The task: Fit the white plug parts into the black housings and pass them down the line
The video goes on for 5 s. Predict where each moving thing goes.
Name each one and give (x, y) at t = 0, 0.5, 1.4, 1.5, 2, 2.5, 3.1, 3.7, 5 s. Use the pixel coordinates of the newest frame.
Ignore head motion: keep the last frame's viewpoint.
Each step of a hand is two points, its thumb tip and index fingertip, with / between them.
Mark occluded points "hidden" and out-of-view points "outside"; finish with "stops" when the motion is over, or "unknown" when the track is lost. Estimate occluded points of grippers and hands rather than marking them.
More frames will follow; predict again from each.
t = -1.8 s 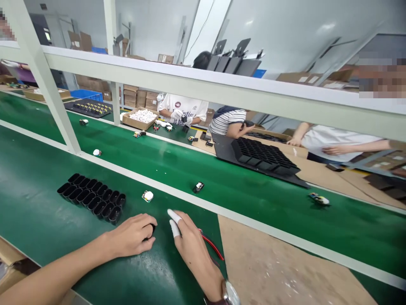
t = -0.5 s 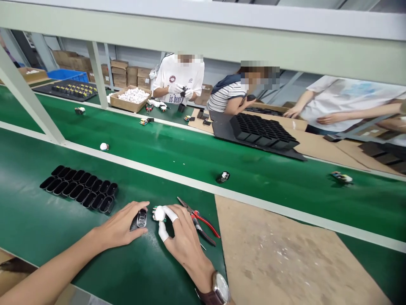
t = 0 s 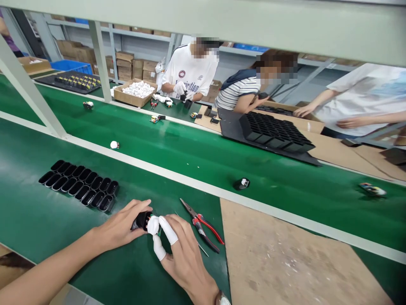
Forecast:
black plastic housing: (142, 220) (143, 221) (144, 222) (145, 221) (144, 221) (146, 220) (146, 220) (146, 220) (147, 229)
white plug part: (153, 225) (152, 223) (155, 224) (156, 224) (153, 222) (146, 216) (146, 216) (146, 216) (153, 229)
white plug part: (115, 145) (115, 145) (115, 145) (115, 145) (115, 145) (115, 145) (169, 158) (146, 194) (145, 193)
metal tweezers: (202, 249) (202, 249) (202, 249) (202, 249) (202, 249) (184, 226) (194, 227) hidden (185, 226)
left hand: (143, 226)/(151, 200) (143, 227)/(153, 202) (145, 226)/(154, 203) (145, 226)/(154, 202) (145, 227)/(154, 203) (153, 218)/(161, 188) (175, 163)/(175, 156) (147, 207)/(154, 189) (144, 234)/(156, 211)
right hand: (162, 234)/(160, 216) (161, 234)/(158, 214) (164, 233)/(158, 213) (165, 234)/(159, 214) (164, 234)/(159, 214) (191, 234)/(180, 226) (195, 241)/(184, 230) (163, 232)/(163, 216) (165, 243)/(159, 223)

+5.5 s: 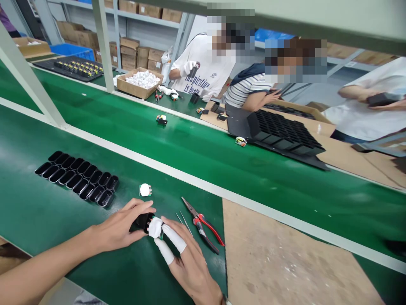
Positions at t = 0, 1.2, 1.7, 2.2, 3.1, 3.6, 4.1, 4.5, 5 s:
white plug part: (155, 227) (150, 224) (147, 223) (148, 220) (148, 226) (148, 226) (148, 227) stops
metal tweezers: (187, 226) (187, 226) (187, 226) (190, 234) (165, 234) (162, 232) (162, 242) (164, 244) (165, 236)
left hand: (143, 227)/(154, 202) (145, 230)/(156, 206) (142, 230)/(153, 202) (146, 234)/(157, 203) (150, 244)/(154, 218) (150, 248)/(155, 220) (149, 242)/(156, 218) (145, 231)/(159, 210) (144, 232)/(158, 206)
right hand: (165, 242)/(164, 224) (161, 242)/(151, 232) (152, 236)/(150, 220) (181, 230)/(181, 217) (174, 244)/(167, 249) (172, 243)/(164, 248) (175, 250)/(165, 260) (178, 254)/(168, 262) (178, 245)/(168, 251)

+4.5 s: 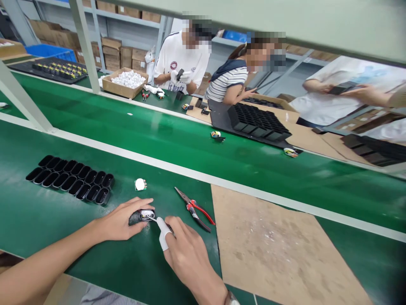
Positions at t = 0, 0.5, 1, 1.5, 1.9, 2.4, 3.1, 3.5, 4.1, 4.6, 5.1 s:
metal tweezers: (162, 224) (163, 218) (163, 218) (162, 215) (161, 214) (162, 217) (166, 215) (172, 213) (162, 219) (174, 221) (195, 234)
left hand: (144, 222)/(155, 201) (143, 223)/(154, 198) (143, 224)/(154, 196) (143, 224)/(154, 196) (144, 224)/(154, 195) (144, 224)/(153, 196) (145, 224)/(150, 208) (145, 224)/(153, 204) (144, 225)/(153, 202) (145, 226)/(150, 218) (143, 225)/(145, 213)
right hand: (176, 236)/(168, 245) (175, 229)/(166, 236) (172, 223)/(169, 232) (168, 220)/(164, 228) (168, 220)/(164, 229) (170, 223)/(167, 235) (178, 223)/(169, 223) (182, 223)/(173, 216) (174, 232)/(165, 236) (184, 226)/(175, 218) (152, 228)/(145, 217)

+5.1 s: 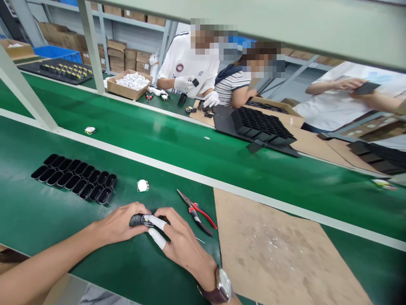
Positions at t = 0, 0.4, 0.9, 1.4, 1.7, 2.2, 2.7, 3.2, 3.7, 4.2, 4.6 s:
black plastic housing: (139, 221) (141, 216) (159, 222) (223, 253) (192, 180) (219, 164) stops
white plug part: (148, 219) (150, 215) (161, 219) (233, 250) (194, 177) (220, 161) stops
metal tweezers: (195, 236) (195, 236) (195, 236) (176, 221) (179, 207) (180, 209) (181, 209) (180, 208) (179, 209) (186, 218) (186, 218)
white plug part: (90, 130) (90, 130) (90, 130) (90, 130) (90, 130) (132, 140) (143, 145) (158, 216) stops
black plastic housing: (105, 197) (105, 197) (105, 197) (105, 197) (105, 197) (105, 197) (105, 197) (105, 197) (105, 197) (100, 195) (134, 212)
left hand: (145, 227)/(147, 214) (145, 228)/(146, 215) (147, 228)/(151, 226) (145, 205)/(142, 203) (148, 168)/(149, 162) (137, 148)/(133, 133) (142, 150)/(140, 138) (149, 219)/(166, 205) (102, 207)/(106, 194) (102, 207)/(102, 208) (132, 220)/(131, 222)
right hand: (155, 230)/(148, 218) (156, 229)/(151, 217) (161, 227)/(157, 214) (181, 227)/(172, 213) (186, 218)/(175, 208) (186, 220)/(180, 212) (191, 221)/(180, 212) (190, 220)/(180, 215) (190, 221)/(180, 216) (162, 228)/(155, 215) (158, 226)/(160, 220)

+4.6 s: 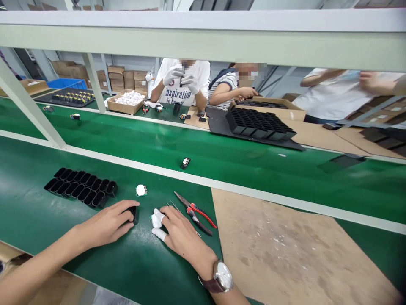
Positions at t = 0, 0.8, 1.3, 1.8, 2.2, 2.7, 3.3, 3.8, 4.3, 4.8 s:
white plug part: (156, 220) (157, 221) (153, 217) (154, 217) (156, 221) (160, 222) (157, 216) (160, 207) (152, 214) (152, 213)
black plastic housing: (133, 214) (141, 218) (143, 215) (144, 214) (140, 212) (138, 211) (137, 209) (144, 213) stops
left hand: (131, 222)/(130, 224) (145, 219)/(152, 208) (150, 218)/(151, 210) (146, 215)/(149, 208) (145, 215)/(149, 200) (145, 219)/(148, 197) (135, 218)/(145, 190) (144, 226)/(150, 196) (146, 217)/(153, 201) (149, 220)/(152, 203)
right hand: (156, 228)/(158, 222) (159, 226)/(158, 223) (159, 227)/(157, 212) (161, 229)/(157, 210) (159, 228)/(149, 208) (164, 229)/(160, 203) (164, 220)/(156, 202) (167, 214)/(163, 199) (160, 223)/(157, 205) (159, 222)/(157, 202)

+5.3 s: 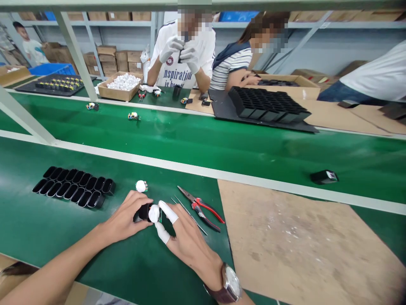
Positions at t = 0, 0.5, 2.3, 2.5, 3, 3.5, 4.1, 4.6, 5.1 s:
metal tweezers: (190, 216) (190, 216) (170, 216) (169, 218) (166, 214) stops
left hand: (151, 221)/(155, 202) (153, 224)/(157, 208) (159, 237)/(153, 209) (157, 232)/(152, 210) (156, 233)/(152, 213) stops
right hand: (163, 222)/(159, 200) (158, 227)/(153, 217) (179, 232)/(167, 223) (179, 230)/(168, 228) (177, 226)/(169, 231) (174, 224)/(164, 219) (172, 223)/(167, 233) (177, 223)/(172, 233) (177, 226)/(170, 235)

